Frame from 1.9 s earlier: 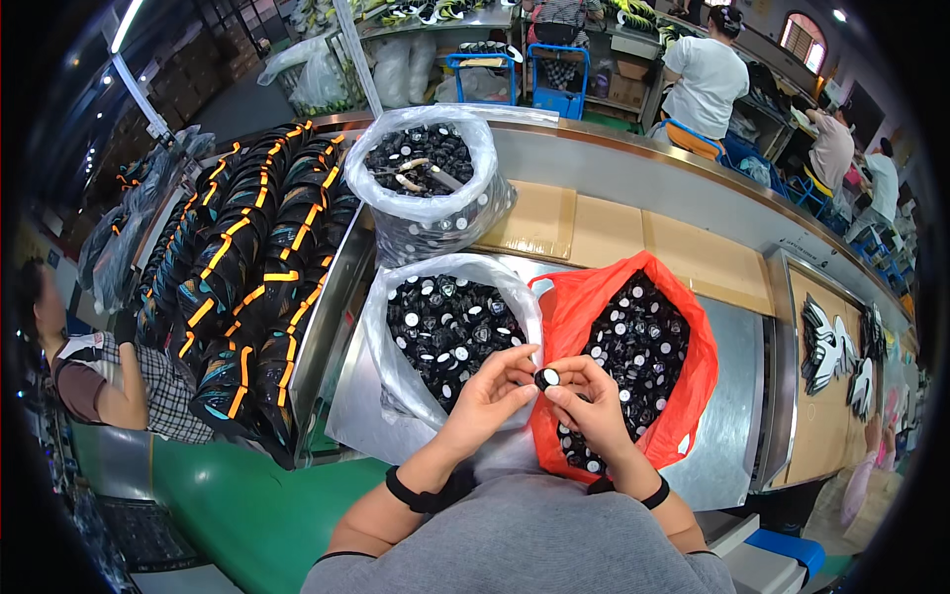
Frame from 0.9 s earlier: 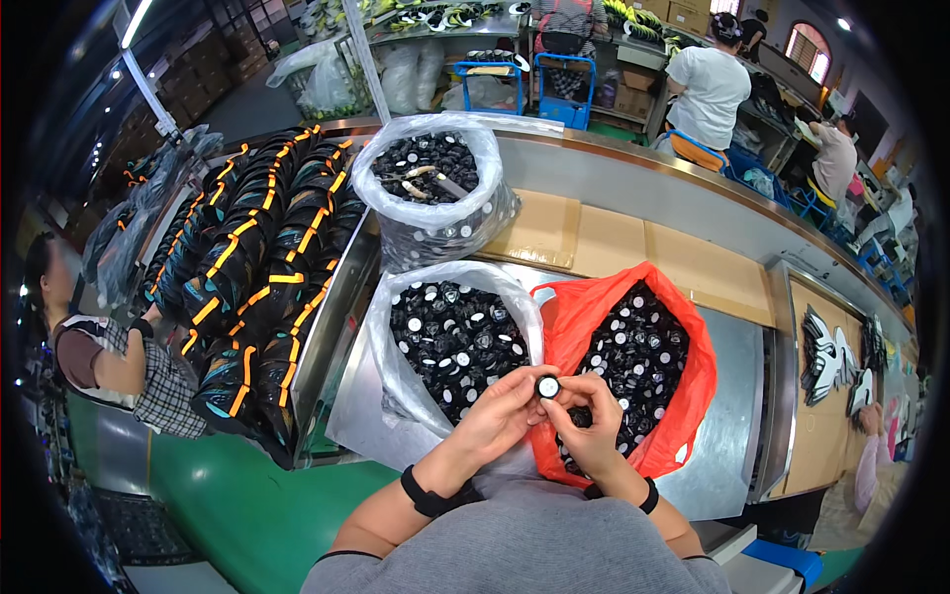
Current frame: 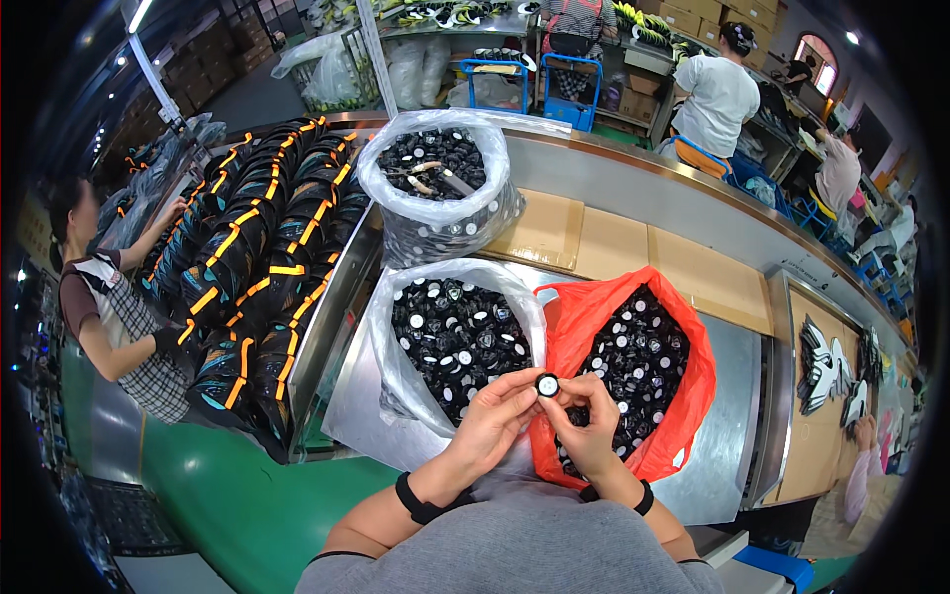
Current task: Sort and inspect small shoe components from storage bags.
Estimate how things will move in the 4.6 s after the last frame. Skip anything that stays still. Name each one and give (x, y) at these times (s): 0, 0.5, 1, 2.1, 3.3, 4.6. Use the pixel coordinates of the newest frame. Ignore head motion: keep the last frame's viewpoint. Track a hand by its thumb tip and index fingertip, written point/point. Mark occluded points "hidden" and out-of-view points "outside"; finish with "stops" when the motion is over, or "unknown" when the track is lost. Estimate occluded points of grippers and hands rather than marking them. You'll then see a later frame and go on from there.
black dial with white center: hidden (568, 406) (543, 394) (546, 391) hidden hidden
black dial with white center: hidden hidden hidden (579, 422) (588, 415) (556, 388)
left hand: (529, 392)/(541, 372) (517, 388)/(517, 365) (538, 397)/(541, 382) (528, 382)/(551, 377) (488, 366)/(509, 350) (537, 378)/(559, 372)
right hand: (546, 397)/(560, 385) (597, 361)/(557, 360) (554, 395)/(544, 386) (547, 404)/(558, 386) (588, 356)/(587, 345) (556, 399)/(567, 384)

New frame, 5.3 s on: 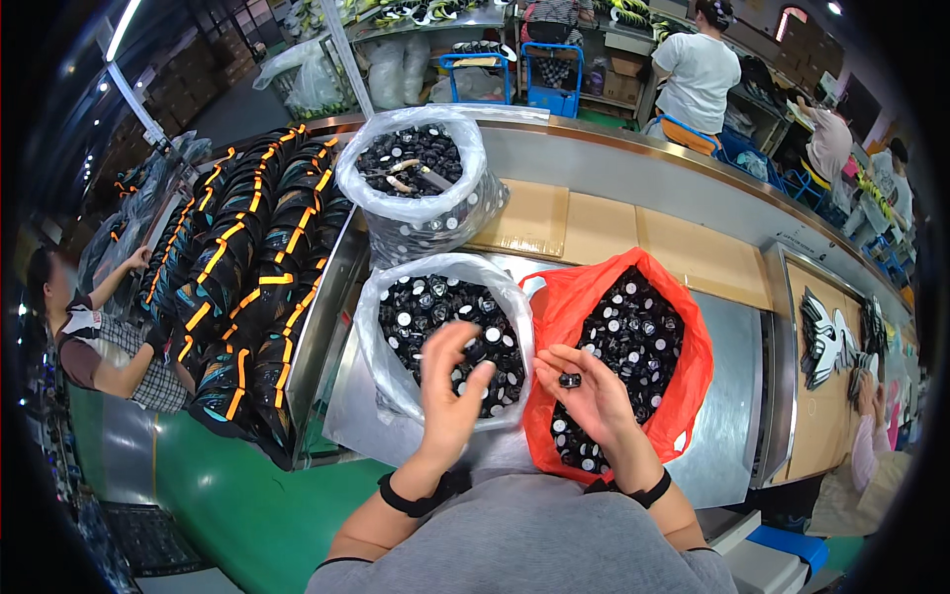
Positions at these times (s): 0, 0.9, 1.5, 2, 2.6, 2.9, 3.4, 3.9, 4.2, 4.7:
black dial with white center: (570, 380) (542, 378) (545, 381) (542, 381) hidden hidden hidden hidden hidden hidden
handful of black dials: hidden hidden hidden hidden hidden hidden (631, 392) (632, 381) (618, 391) (573, 394)
black dial with white center: hidden hidden hidden hidden hidden hidden hidden (584, 365) (571, 373) (536, 371)
left hand: (492, 370)/(476, 334) (533, 369)/(544, 360) (524, 366)/(554, 362) (523, 376)/(548, 363) (534, 392)/(556, 376) (583, 425)/(591, 408) (581, 387)/(588, 365) (572, 364)/(582, 356) (568, 374)/(573, 351) (536, 373)/(543, 352)
right hand: (586, 349)/(554, 350) (542, 394)/(547, 367) (544, 394)/(556, 379) (542, 395)/(554, 379) (584, 360)/(600, 318) (577, 392)/(584, 366) (623, 373)/(626, 366) (654, 347)/(628, 343) (608, 374)/(603, 361) (544, 390)/(555, 373)

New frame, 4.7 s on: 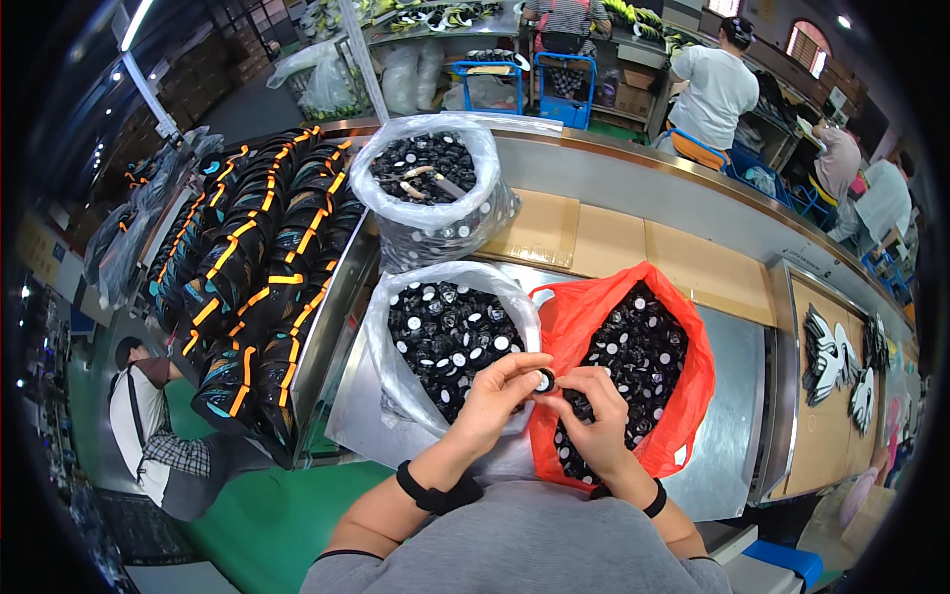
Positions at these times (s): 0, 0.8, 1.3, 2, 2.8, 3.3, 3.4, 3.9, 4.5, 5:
black dial with white center: hidden hidden hidden hidden (555, 387) (544, 381) (535, 384) (547, 391) (550, 389) (555, 391)
right hand: (551, 399)/(562, 383) (550, 398)/(561, 378) (544, 401)/(559, 387) (545, 398)/(560, 384) (569, 383)/(555, 365) (546, 400)/(557, 375) (546, 400)/(556, 375) (544, 402)/(558, 386) (547, 400)/(564, 386) (549, 400)/(568, 388)

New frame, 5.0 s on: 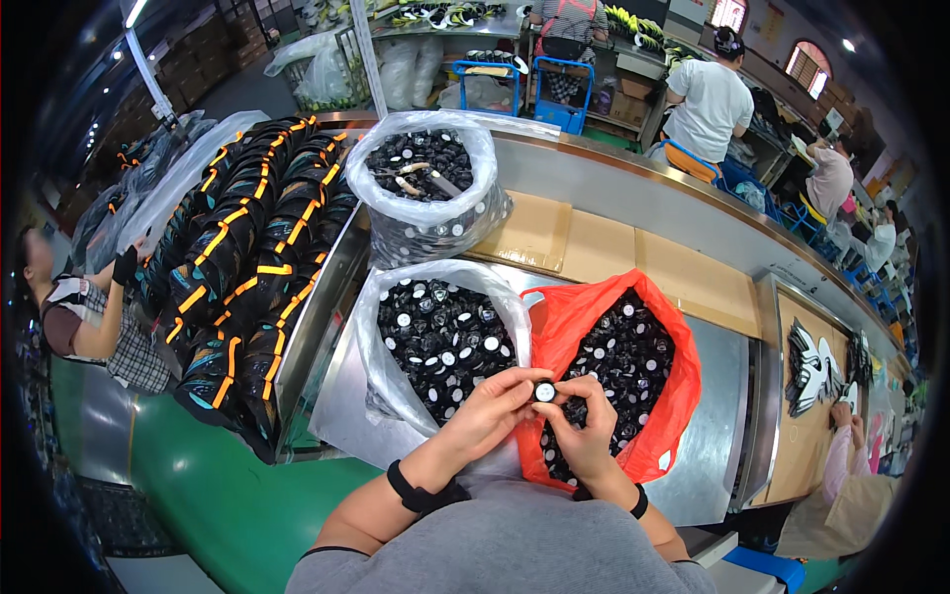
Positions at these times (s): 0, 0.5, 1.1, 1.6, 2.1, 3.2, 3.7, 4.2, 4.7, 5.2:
handful of black dials: (574, 411) (575, 410) (571, 407) (552, 392) (564, 403) stops
left hand: (529, 384)/(552, 378) (527, 382)/(547, 373) (524, 391)/(538, 375) (506, 384)/(497, 352) (522, 382)/(530, 366) (511, 369)/(539, 371) (520, 389)/(533, 372) (517, 390)/(527, 373) (551, 419)/(559, 392) (526, 377)/(532, 367)
right hand: (539, 402)/(558, 390) (538, 400)/(554, 388) (535, 398)/(551, 387) (521, 392)/(541, 354) (531, 398)/(543, 369) (535, 400)/(548, 384) (536, 397)/(551, 386) (534, 397)/(550, 385) (563, 364)/(547, 361) (533, 396)/(545, 374)

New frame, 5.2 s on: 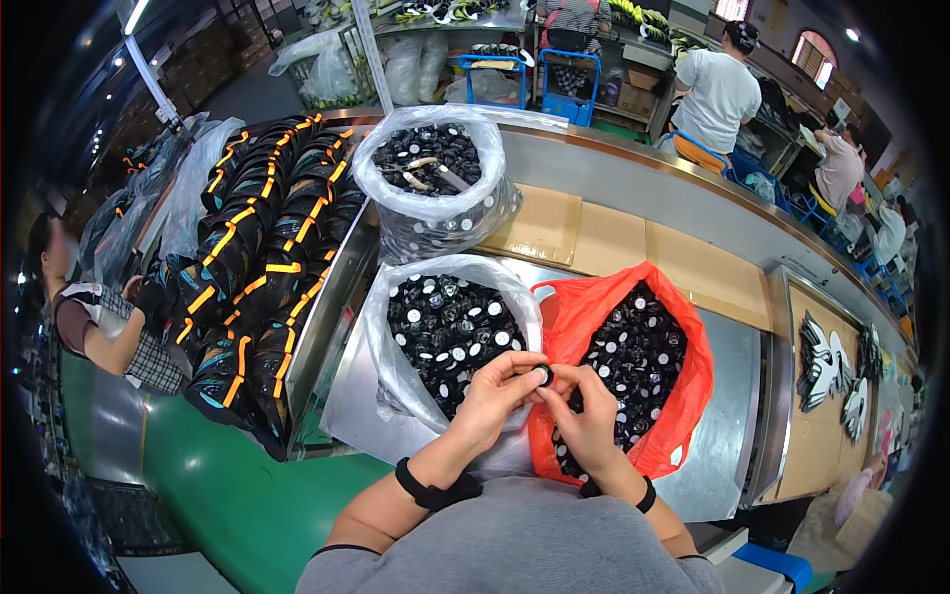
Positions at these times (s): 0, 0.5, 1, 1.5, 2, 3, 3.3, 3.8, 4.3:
black dial with white center: hidden hidden hidden hidden (576, 397) (556, 375) (549, 379) (555, 377) hidden
left hand: (538, 372)/(544, 362) (531, 367)/(545, 361) (527, 373)/(553, 374) (533, 385)/(547, 367) (563, 405)/(565, 382) (535, 371)/(553, 364) (535, 369)/(559, 365) (536, 382)/(546, 362) (512, 377)/(507, 342)
right hand: (545, 391)/(556, 369) (547, 388)/(561, 377) (544, 393)/(561, 384) (547, 392)/(564, 385) (609, 352)/(564, 354) (554, 387)/(566, 375) (550, 390)/(560, 377) (552, 389)/(564, 377) (586, 364)/(565, 356)

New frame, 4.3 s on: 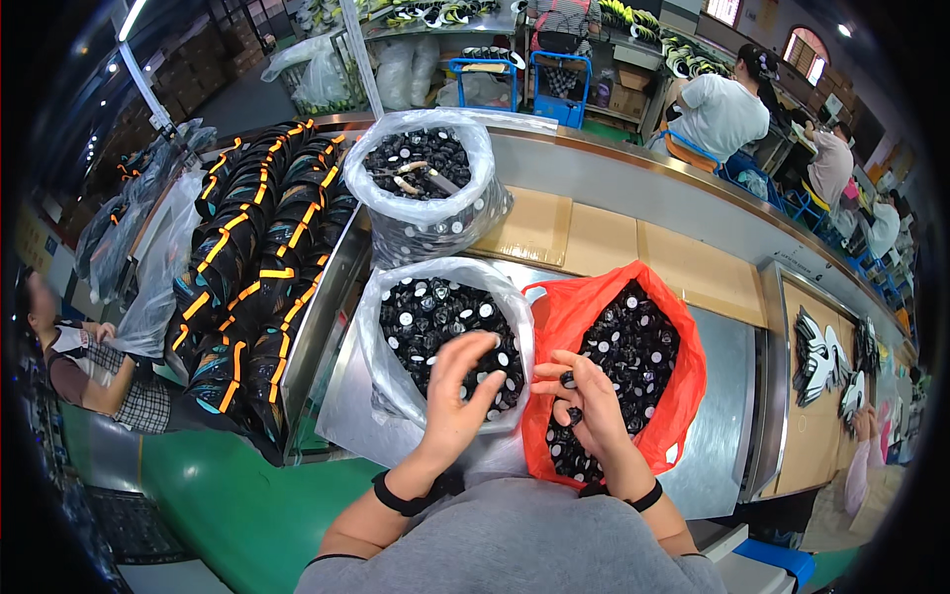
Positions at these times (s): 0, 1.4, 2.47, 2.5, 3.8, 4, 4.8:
black dial with white center: (568, 380) (547, 375) hidden hidden hidden hidden hidden
left hand: (502, 379)/(497, 344) (530, 380)/(544, 362) (547, 394)/(553, 373) (546, 394)/(552, 371) (531, 373)/(556, 365) (531, 377)/(555, 363) (496, 371)/(522, 358)
right hand: (576, 364)/(556, 356) (546, 391)/(558, 379) (581, 377)/(565, 360) (572, 383)/(556, 369) (548, 393)/(559, 378) (548, 393)/(559, 379) (557, 433)/(559, 391)

